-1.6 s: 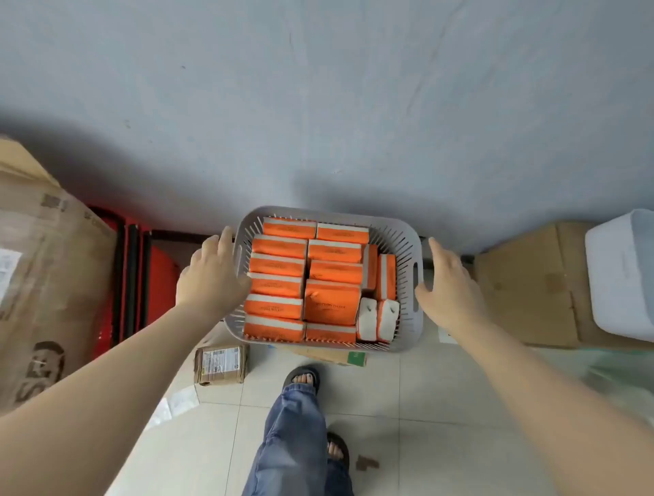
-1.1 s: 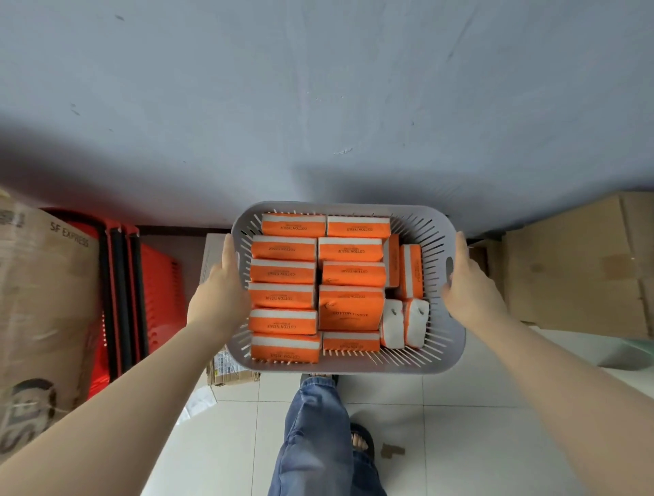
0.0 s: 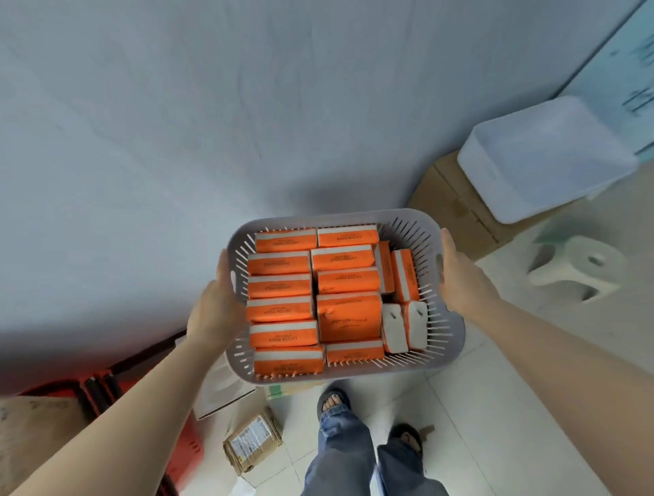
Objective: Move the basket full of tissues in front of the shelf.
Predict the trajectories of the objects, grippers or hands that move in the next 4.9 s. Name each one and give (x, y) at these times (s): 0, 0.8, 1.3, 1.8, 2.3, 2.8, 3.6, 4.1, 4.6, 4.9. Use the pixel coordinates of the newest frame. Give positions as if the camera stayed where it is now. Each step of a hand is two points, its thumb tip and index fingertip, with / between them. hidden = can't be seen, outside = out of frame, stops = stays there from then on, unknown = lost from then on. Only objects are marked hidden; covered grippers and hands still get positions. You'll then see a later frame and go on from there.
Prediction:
gray slotted plastic basket: (344, 297) outside outside outside outside outside outside outside outside outside
orange tissue pack: (289, 361) (566, 389) outside outside outside outside outside outside outside outside
orange tissue pack: (284, 334) (583, 360) outside outside outside outside outside outside outside outside
orange tissue pack: (280, 310) (612, 337) outside outside outside outside outside outside outside outside
orange tissue pack: (349, 316) outside outside outside outside outside outside outside outside outside
orange tissue pack: (279, 286) (636, 314) outside outside outside outside outside outside outside outside
orange tissue pack: (348, 280) outside outside outside outside outside outside outside outside outside
left hand: (250, 291)/(224, 246) (598, 294)/(605, 225) outside outside outside outside outside outside outside outside
right hand: (438, 278)/(444, 224) outside outside outside outside outside outside outside outside outside

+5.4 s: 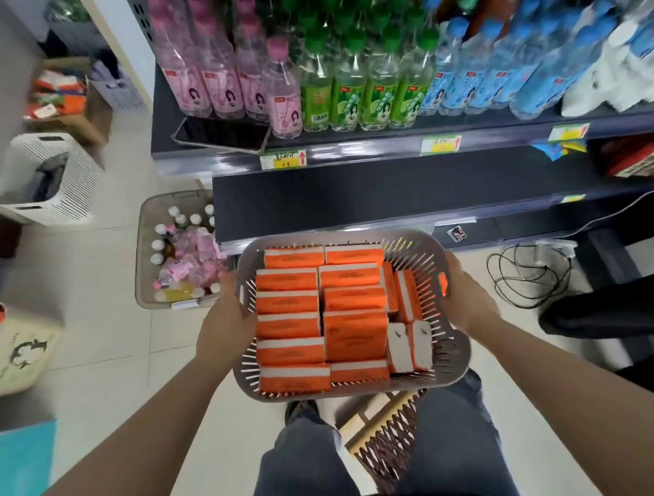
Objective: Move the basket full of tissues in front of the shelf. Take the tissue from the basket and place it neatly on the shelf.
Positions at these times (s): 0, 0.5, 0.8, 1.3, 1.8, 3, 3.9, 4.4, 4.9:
gray slotted plastic basket: (350, 315) (365, 306) (361, 306) (346, 310) (341, 306) stops
orange tissue pack: (295, 378) (344, 348) (341, 336) (328, 335) (325, 330) (324, 333) (324, 334) (324, 329) (330, 315)
orange tissue pack: (291, 351) (339, 328) (338, 321) (326, 323) (322, 319) (321, 322) (320, 322) (321, 318) (328, 300)
orange tissue pack: (288, 325) (308, 333) (313, 329) (308, 328) (306, 322) (306, 311) stops
orange tissue pack: (356, 335) (371, 318) (365, 316) (349, 318) (344, 314) stops
orange tissue pack: (287, 302) (321, 299) (325, 299) (317, 305) (313, 302) stops
orange tissue pack: (355, 299) (366, 293) (361, 295) (347, 302) (342, 298) stops
left hand: (266, 299)/(245, 272) (316, 293)/(284, 278) (318, 295)/(296, 281) (308, 303)/(294, 291) (305, 299)/(292, 290) (312, 309)/(298, 297) (314, 332)/(312, 325) (317, 329)/(314, 322) (323, 306)/(321, 298)
right hand: (426, 280)/(440, 249) (426, 273)/(425, 249) (403, 284)/(407, 255) (377, 291)/(385, 272) (370, 288)/(376, 272) (373, 291)/(375, 280) (329, 322)/(325, 315) (329, 318)/(325, 314) (337, 297)/(334, 296)

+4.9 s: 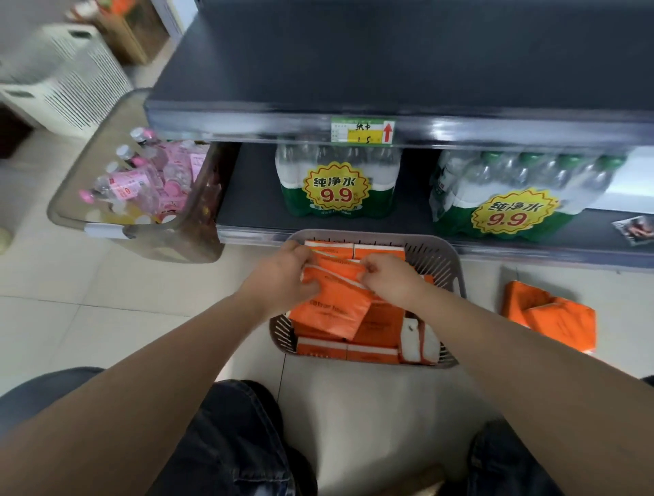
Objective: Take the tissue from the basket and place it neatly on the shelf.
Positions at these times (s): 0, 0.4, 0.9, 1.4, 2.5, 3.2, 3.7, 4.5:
orange tissue pack: (331, 305) (345, 280) (353, 174) (283, 6) outside outside stops
orange tissue pack: (335, 274) (355, 232) (361, 113) outside outside outside outside outside
left hand: (319, 280)/(320, 265) (331, 228)/(331, 201) (332, 91)/(314, 100) outside outside outside outside outside
right hand: (356, 273)/(353, 273) (375, 250)/(364, 252) (384, 142)/(375, 150) outside outside outside outside outside

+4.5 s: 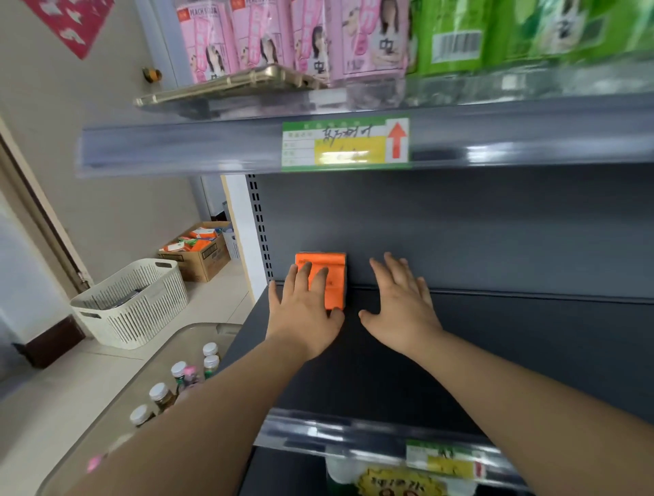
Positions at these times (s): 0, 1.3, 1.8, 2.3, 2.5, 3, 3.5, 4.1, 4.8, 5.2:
orange tissue pack: outside outside outside outside outside outside outside (339, 491) (315, 334) (316, 296)
orange tissue pack: outside outside outside outside outside outside outside outside (331, 350) (315, 326)
left hand: (337, 304)/(322, 261) outside outside outside outside outside outside (322, 457)/(329, 458) (301, 297)/(317, 316) (310, 301)/(308, 294)
right hand: (360, 307)/(373, 253) outside outside outside outside outside outside outside/(426, 448) (351, 343)/(348, 337) (331, 315)/(334, 307)

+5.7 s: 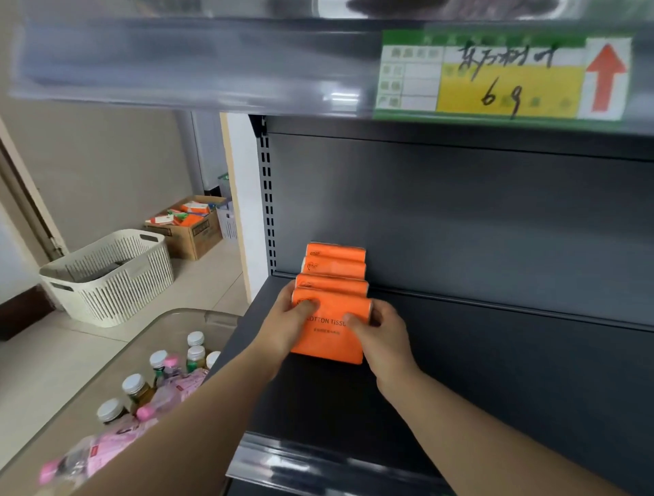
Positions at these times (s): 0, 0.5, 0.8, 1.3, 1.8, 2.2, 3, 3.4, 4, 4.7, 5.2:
orange tissue pack: (329, 326) (325, 326) (323, 326) (323, 326) (321, 309) stops
left hand: (315, 298)/(311, 279) (321, 306)/(308, 282) (315, 307)/(305, 291) (314, 310)/(288, 287) (349, 301)/(315, 250) (388, 339)/(353, 271) outside/(456, 480) outside outside outside outside
right hand: (345, 312)/(357, 299) (334, 318)/(349, 297) (335, 319)/(348, 298) (334, 319)/(351, 289) (369, 308)/(394, 263) (423, 345)/(444, 280) outside/(593, 495) outside outside outside outside

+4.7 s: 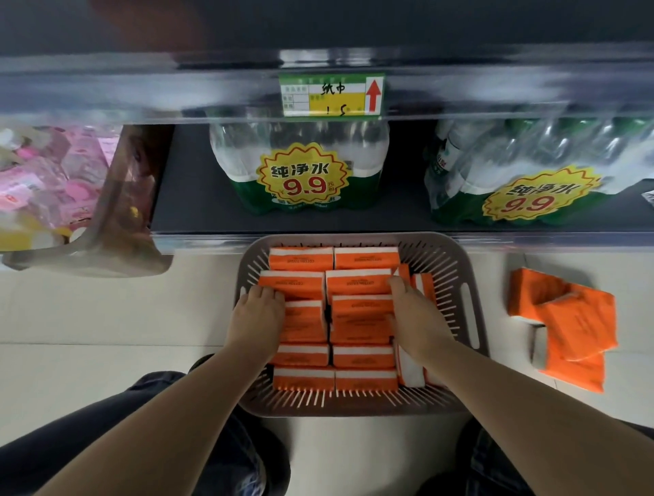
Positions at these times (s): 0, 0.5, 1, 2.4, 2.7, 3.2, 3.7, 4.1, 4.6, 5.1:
orange tissue pack: (300, 320) (293, 308) (246, 258) outside outside outside outside outside outside outside
orange tissue pack: (362, 318) (373, 306) (346, 266) outside outside outside outside outside outside outside
left hand: (286, 318)/(282, 296) (273, 305)/(269, 286) (213, 249)/(215, 229) outside outside outside outside outside outside outside
right hand: (379, 305)/(381, 285) (397, 293)/(389, 277) (383, 249)/(377, 231) outside outside outside outside outside outside outside

